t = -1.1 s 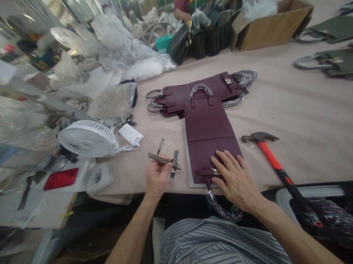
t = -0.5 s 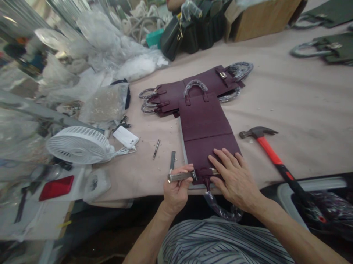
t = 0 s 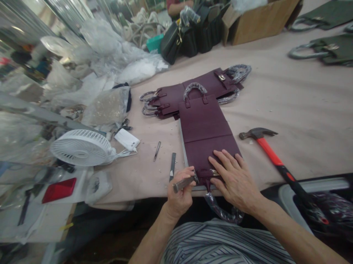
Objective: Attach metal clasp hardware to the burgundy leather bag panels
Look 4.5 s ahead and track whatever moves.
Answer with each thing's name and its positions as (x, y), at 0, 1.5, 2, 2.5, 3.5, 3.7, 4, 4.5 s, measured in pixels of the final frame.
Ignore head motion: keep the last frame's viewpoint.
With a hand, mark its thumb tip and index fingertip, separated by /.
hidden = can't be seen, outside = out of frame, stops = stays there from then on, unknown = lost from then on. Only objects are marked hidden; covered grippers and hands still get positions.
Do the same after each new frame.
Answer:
two-pronged metal punch: (185, 183) (195, 173) (202, 168) (201, 167) (210, 178) (175, 166) (209, 167) (229, 172)
red-handled claw hammer: (275, 159) (275, 156) (312, 172) hidden (294, 160) stops
left hand: (192, 181)/(192, 180) (198, 176)/(203, 174) (200, 176)/(204, 176) (200, 176)/(204, 176) (204, 177)/(208, 176) (187, 168)/(187, 167) (222, 170)/(218, 166) (240, 173)/(239, 170)
right hand: (214, 175)/(209, 159) (273, 159)/(278, 157) unknown

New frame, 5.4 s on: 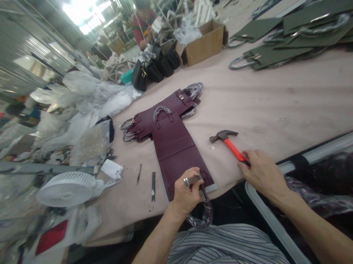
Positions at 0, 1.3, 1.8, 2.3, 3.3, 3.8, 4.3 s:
two-pronged metal punch: (192, 180) (198, 177) (202, 176) (203, 173) (156, 161) (120, 192) (120, 192)
red-handled claw hammer: (240, 157) (242, 161) (274, 171) outside (232, 158) stops
left hand: (199, 179)/(201, 179) (202, 179)/(205, 178) (203, 179)/(204, 181) (203, 179)/(205, 180) (162, 160)/(168, 161) (143, 189)/(144, 188) (176, 191)/(178, 191)
right hand: (241, 160)/(242, 155) (236, 158)/(238, 163) unknown

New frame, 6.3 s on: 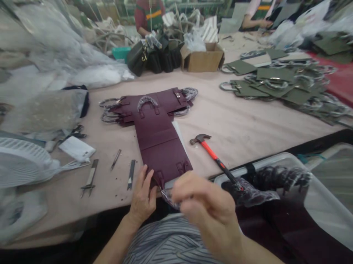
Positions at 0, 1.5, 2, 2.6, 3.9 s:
burgundy leather bag panel: (159, 143) (167, 140) (166, 142) stops
flat metal chisel punch: (131, 175) (131, 175) (134, 166) (155, 165) (158, 172)
left hand: (153, 185)/(153, 170) (119, 156)/(116, 157) (135, 170)/(132, 173) (159, 168)/(157, 164) (163, 172)/(164, 170)
right hand: (193, 185)/(181, 173) (188, 164)/(188, 153) stops

